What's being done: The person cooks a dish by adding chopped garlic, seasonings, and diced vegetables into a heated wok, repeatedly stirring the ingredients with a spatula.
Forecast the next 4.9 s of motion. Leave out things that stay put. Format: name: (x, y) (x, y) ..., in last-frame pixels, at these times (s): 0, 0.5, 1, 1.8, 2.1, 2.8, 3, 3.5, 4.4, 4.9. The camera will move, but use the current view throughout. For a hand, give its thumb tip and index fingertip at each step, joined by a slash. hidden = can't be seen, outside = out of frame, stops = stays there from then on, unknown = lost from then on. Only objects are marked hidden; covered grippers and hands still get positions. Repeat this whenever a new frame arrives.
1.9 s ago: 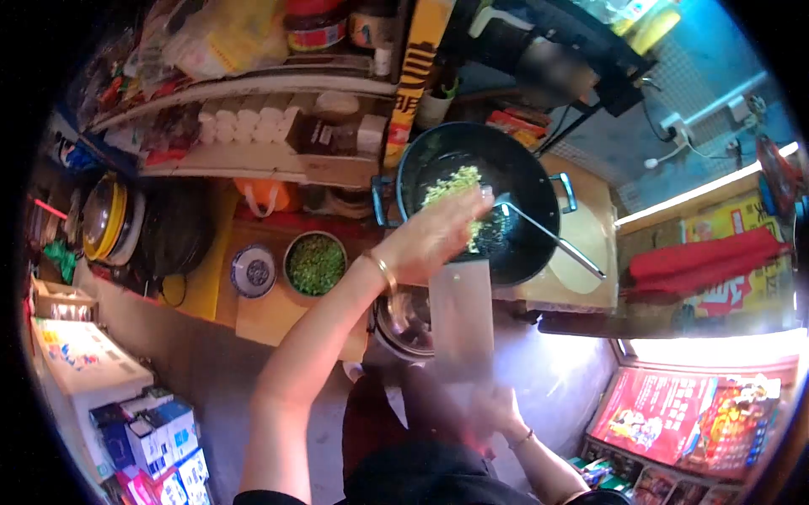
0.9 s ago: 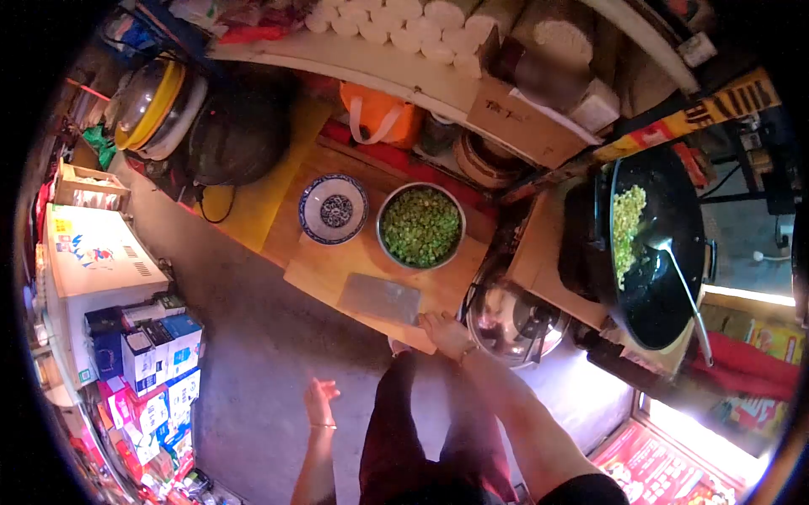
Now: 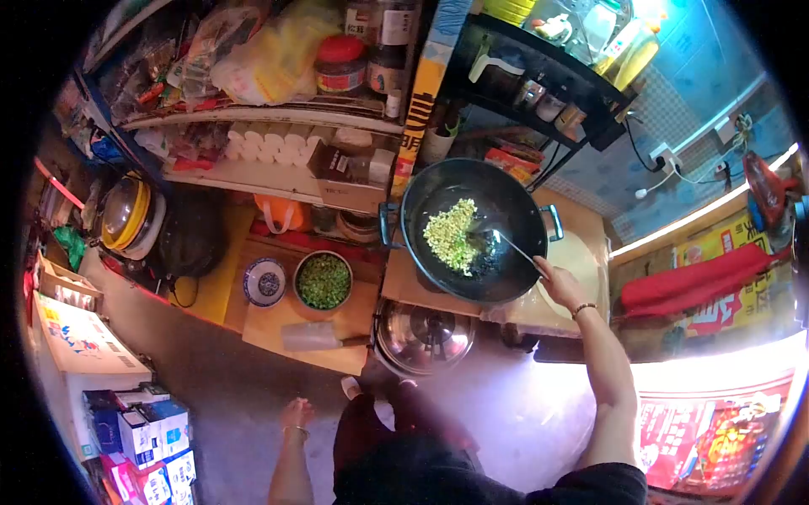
long-handled metal ladle: (513, 247) (514, 270) (479, 252) (498, 296) (479, 221) (479, 239) (475, 243) (492, 264) (505, 272) (524, 279)
left hand: (298, 398)/(303, 401) (337, 415)/(342, 415) (320, 397)/(324, 397) (319, 396)/(324, 397) (319, 399)/(322, 402) (314, 400)/(319, 403) (313, 396)/(319, 400) (314, 406)/(320, 409) (311, 399)/(316, 400) (306, 357)/(308, 358)
right hand: (542, 281)/(539, 259) (559, 304)/(546, 283) (523, 281)/(511, 266) (541, 326)/(529, 307) (508, 251)/(502, 241) (511, 270)/(504, 257) (509, 269)/(502, 257) (524, 287)/(519, 277) (534, 291)/(530, 285) (576, 292)/(572, 281)

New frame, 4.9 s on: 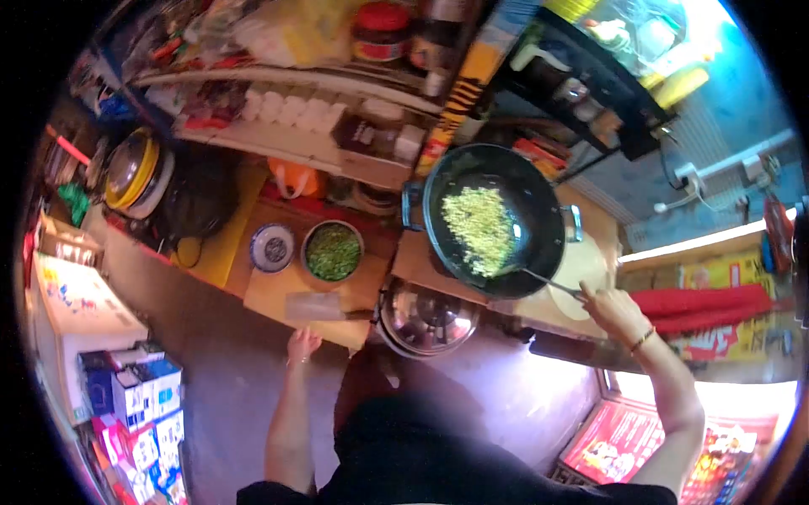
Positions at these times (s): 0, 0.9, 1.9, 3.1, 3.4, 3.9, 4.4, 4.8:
long-handled metal ladle: (541, 279) (508, 224) (579, 255) (591, 274) (582, 244) (609, 275) (620, 319) (620, 319)
stainless steel bowl: (332, 251) (326, 267) (489, 221) (496, 202) (488, 196) (550, 200) (506, 207) (537, 226)
left hand: (309, 329)/(310, 330) (314, 293)/(312, 289) (443, 267)/(433, 237) (459, 230)/(459, 201) (441, 209)/(440, 170) (498, 204)/(533, 176) (475, 240)/(472, 218) (502, 253)/(501, 229)
right hand: (591, 303)/(589, 291) (534, 280)/(533, 256) (579, 290)/(569, 273) (579, 294)/(566, 279) (568, 271)/(561, 253) (579, 313)/(584, 293) (561, 272)/(567, 254) (499, 224)/(501, 218)

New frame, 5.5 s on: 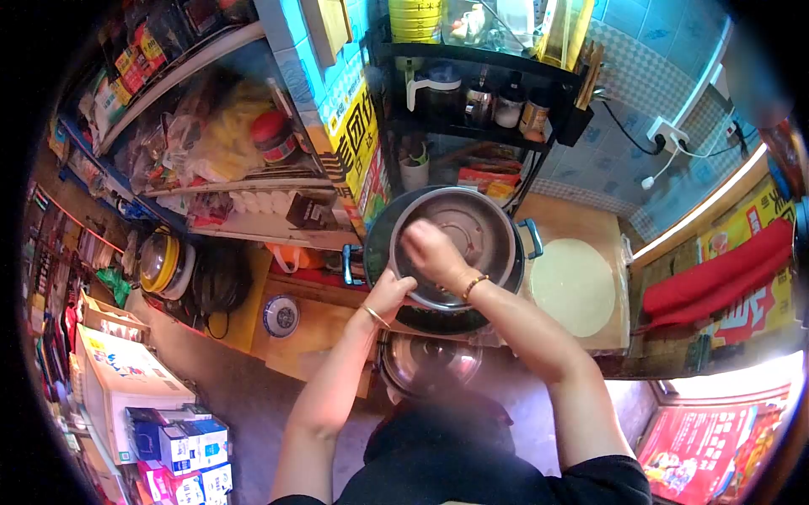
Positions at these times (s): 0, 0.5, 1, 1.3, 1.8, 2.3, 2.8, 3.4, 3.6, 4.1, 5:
long-handled metal ladle: (511, 338) (511, 338) (511, 338) (511, 338) (511, 338) (511, 338) (448, 277) (418, 261) (399, 249) (418, 266) (446, 255)
stainless steel bowl: (453, 247) (439, 251) (433, 253) (434, 241) (441, 230) (405, 247) (287, 321) (317, 320) (325, 317) stops
left hand: (415, 282)/(418, 256) (401, 283)/(409, 269) (396, 284)/(403, 264) (394, 275)/(377, 228) (408, 256)/(383, 224) (359, 264)/(343, 237) (299, 351)/(297, 341) (323, 342)/(326, 341) (332, 340)/(335, 338) (329, 350)/(336, 350) (364, 440)/(368, 436)
right hand: (405, 245)/(407, 237) (422, 290)/(420, 285) (436, 284)/(437, 279) (441, 262)/(437, 255) (413, 263)/(416, 259) (430, 302)/(421, 285) (513, 314)/(507, 292) (465, 314)/(467, 290) (444, 303)/(443, 278) (475, 316)/(470, 291) (518, 276)/(503, 260)

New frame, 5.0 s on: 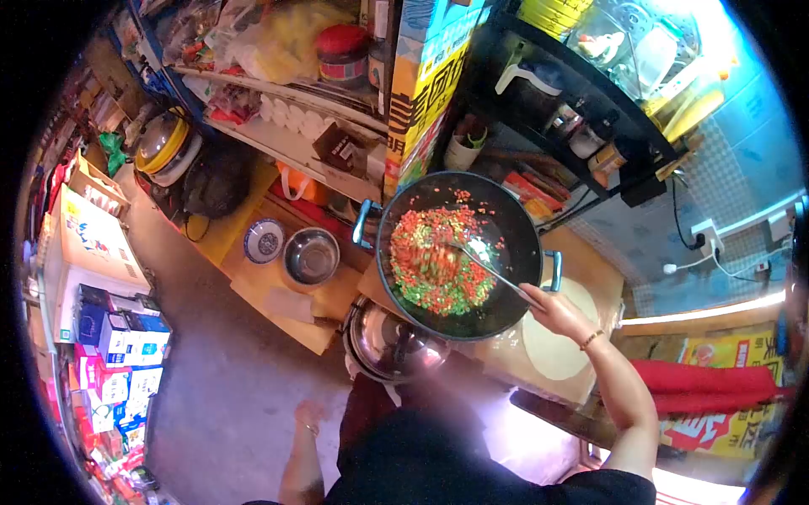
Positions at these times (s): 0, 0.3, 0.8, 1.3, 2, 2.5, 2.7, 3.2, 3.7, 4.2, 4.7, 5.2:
long-handled metal ladle: (487, 266) (534, 277) (483, 279) (439, 298) (519, 267) (482, 240) (478, 242) (482, 265) (464, 309) (498, 253) (479, 267) (479, 314)
left hand: (306, 400)/(311, 397) (304, 380)/(307, 379) (299, 413)/(302, 413) (302, 381)/(306, 380) (300, 389)/(305, 388) (301, 401)/(304, 401) (301, 404)/(305, 402) (305, 398)/(308, 397) (305, 400)/(308, 401) (300, 394)/(304, 395) (308, 387)/(310, 384) (302, 389)/(306, 388)
right hand: (535, 310)/(527, 287) (574, 304)/(569, 300) (506, 298)/(502, 276) (484, 325)/(483, 321) (559, 306)/(554, 296) (541, 259)/(515, 243) (524, 250)/(500, 236) (546, 280)/(528, 265) (503, 325)/(495, 315) (517, 287)/(514, 272) (509, 306)/(502, 289) (511, 347)/(506, 329)

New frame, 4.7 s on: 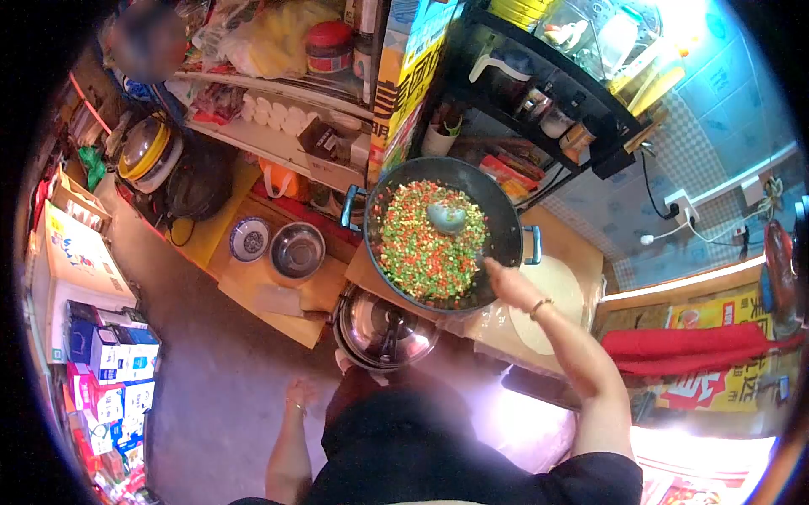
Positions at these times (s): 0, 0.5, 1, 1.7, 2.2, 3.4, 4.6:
long-handled metal ladle: (464, 237) (468, 279) (481, 257) (463, 271) (513, 262) (432, 235) (459, 227)
right hand: (494, 277)/(486, 261) (501, 312)/(494, 298) (508, 292)/(504, 277) (513, 300)/(490, 278) (564, 268)/(546, 263) (462, 259)/(452, 250) (479, 261)/(475, 247)

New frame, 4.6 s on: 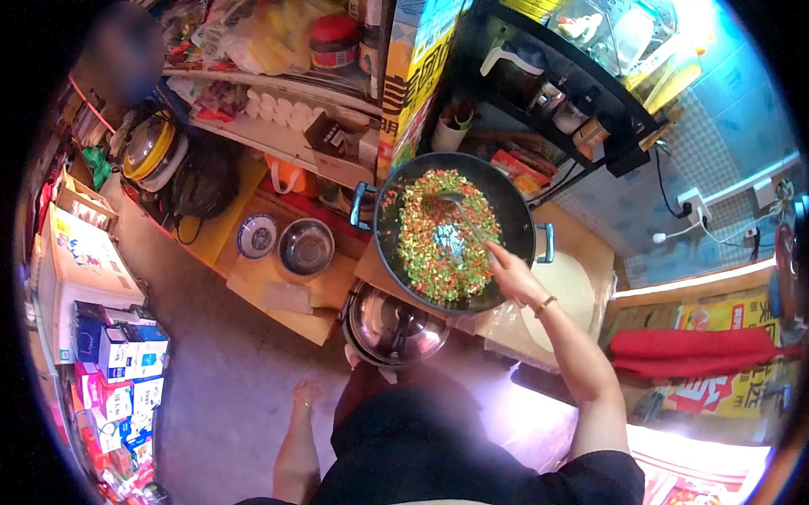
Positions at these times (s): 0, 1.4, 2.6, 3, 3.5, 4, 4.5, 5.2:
long-handled metal ladle: (471, 226) (481, 232) (488, 213) (494, 211) (451, 230) (473, 207) (509, 305) (490, 271)
right hand: (492, 261)/(488, 247) (505, 270)/(501, 259) (535, 245)/(522, 227) (521, 234)/(514, 228) (500, 242)/(484, 232) (508, 238)/(499, 220) (560, 331)/(543, 316) (535, 307)/(523, 290)

